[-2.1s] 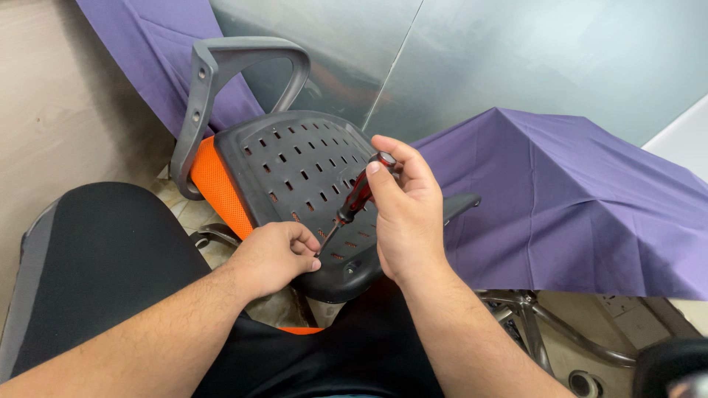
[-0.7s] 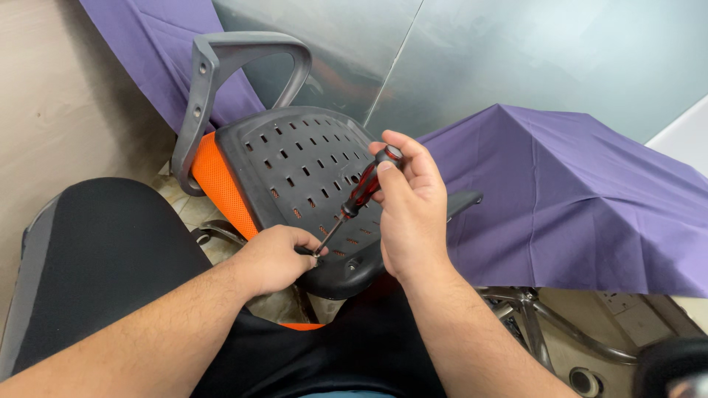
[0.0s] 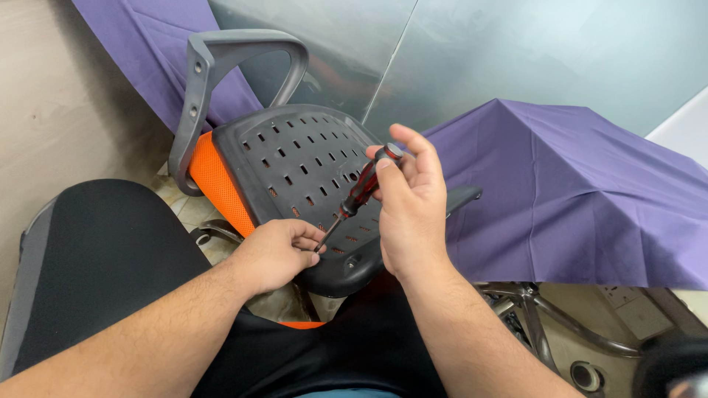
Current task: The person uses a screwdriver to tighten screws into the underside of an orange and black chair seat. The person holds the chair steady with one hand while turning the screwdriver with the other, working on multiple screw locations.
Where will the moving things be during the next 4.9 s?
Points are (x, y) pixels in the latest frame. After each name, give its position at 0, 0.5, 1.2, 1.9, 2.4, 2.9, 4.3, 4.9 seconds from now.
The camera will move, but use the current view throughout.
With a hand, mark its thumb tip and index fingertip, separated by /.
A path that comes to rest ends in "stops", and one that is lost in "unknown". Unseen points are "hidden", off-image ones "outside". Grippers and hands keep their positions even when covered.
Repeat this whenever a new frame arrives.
left hand: (316, 256)/(321, 242) (318, 259)/(329, 243) (316, 261)/(312, 254) (319, 259)/(317, 254) (320, 258)/(320, 251) (321, 256)/(329, 244) (323, 259)/(319, 252) (320, 252)/(328, 245)
right hand: (384, 163)/(391, 135) (381, 163)/(380, 136) (390, 163)/(387, 134) (370, 163)/(379, 132) (377, 161)/(381, 129) (370, 161)/(374, 129) (364, 175)/(366, 133) (363, 168)/(374, 125)

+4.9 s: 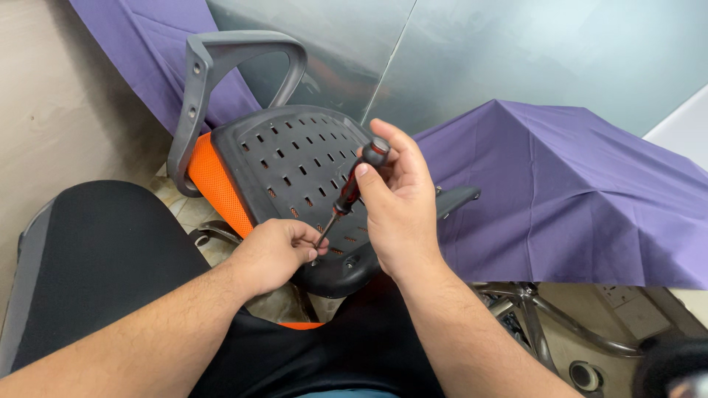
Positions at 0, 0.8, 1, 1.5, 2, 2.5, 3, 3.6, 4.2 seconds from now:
right hand: (363, 167)/(373, 125) (359, 165)/(367, 133) (370, 163)/(370, 130) (372, 154)/(369, 131) (374, 153)/(372, 126) (375, 155)/(376, 125) (369, 158)/(374, 122) (360, 164)/(370, 128) (362, 163)/(377, 120)

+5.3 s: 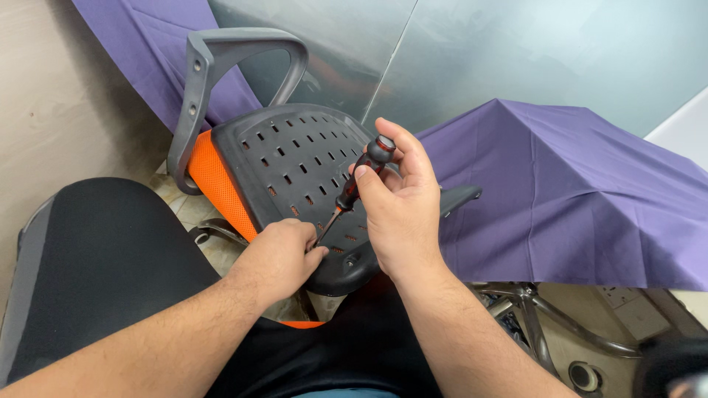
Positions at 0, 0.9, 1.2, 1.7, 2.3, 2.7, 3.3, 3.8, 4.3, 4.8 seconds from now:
red and black screwdriver: (352, 189) (374, 190) (373, 198) (371, 198) (380, 200) (384, 203) (358, 194) (384, 188) (380, 179) (400, 174)
orange and black swivel chair: (303, 175) (297, 175) (301, 173) (301, 173) (304, 172) (303, 174) (301, 171) (303, 169) (312, 164) (315, 161)
left hand: (324, 253)/(304, 254) (317, 244)/(292, 258) (324, 252)/(320, 251) (320, 241)/(315, 237) (345, 260)/(332, 263) (347, 266)/(332, 268) (349, 246)/(328, 229) (347, 252)/(343, 203) (359, 219)/(349, 201) (325, 199)/(326, 182)
right hand: (361, 168)/(377, 123) (387, 165)/(412, 124) (383, 172)/(403, 137) (382, 175)/(400, 139) (394, 175)/(412, 140) (403, 178)/(419, 144) (375, 173)/(392, 148) (400, 171)/(417, 141) (396, 176)/(409, 145) (413, 172)/(425, 149)

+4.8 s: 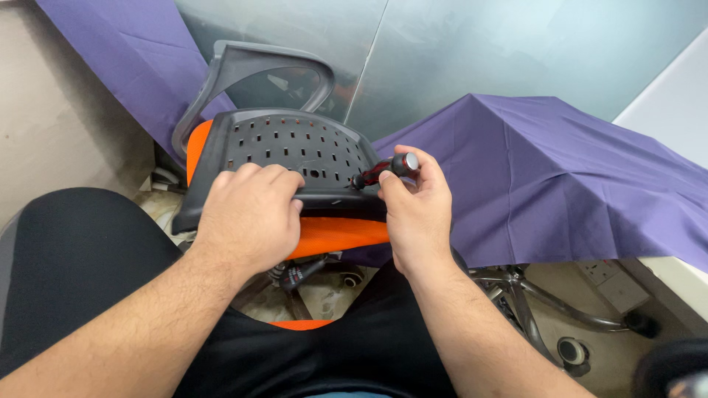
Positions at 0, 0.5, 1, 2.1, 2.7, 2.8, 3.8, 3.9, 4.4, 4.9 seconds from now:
red and black screwdriver: (372, 176) (372, 179) (366, 184) (362, 193) (362, 197) stops
left hand: (298, 205)/(298, 188) (338, 206)/(334, 194) (285, 190)/(291, 177) (326, 205)/(300, 199) (295, 232)/(284, 233) (288, 230)/(280, 237) (298, 265)/(300, 261) (298, 264)/(299, 259) (294, 253)/(304, 250) (303, 249)/(312, 247)
right hand: (384, 174)/(394, 150) (387, 176)/(400, 150) (380, 179)/(385, 161) (375, 185)/(382, 166) stops

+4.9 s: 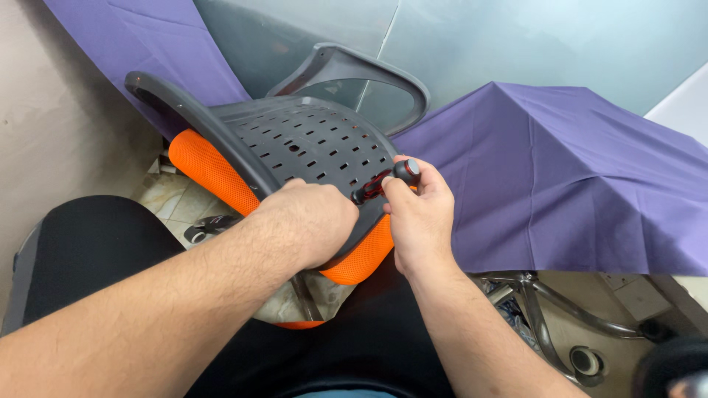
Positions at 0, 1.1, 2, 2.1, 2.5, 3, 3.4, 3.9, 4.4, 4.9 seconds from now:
left hand: (314, 239)/(323, 237) (331, 226)/(320, 227) (315, 217)/(310, 215) (319, 218)/(314, 217) (311, 222)/(315, 210) (306, 224)/(315, 206) (315, 221)/(319, 213) (316, 218)/(315, 222) (306, 219)/(302, 223) (337, 221)/(331, 221)
right hand: (387, 179)/(395, 158) (385, 175)/(391, 155) (386, 176)/(391, 156) (387, 178)/(391, 157) (387, 178)/(392, 157) (385, 178)/(390, 157) (385, 179)/(390, 158) (387, 176)/(391, 159) (399, 175)/(401, 160) (417, 157)/(416, 139)

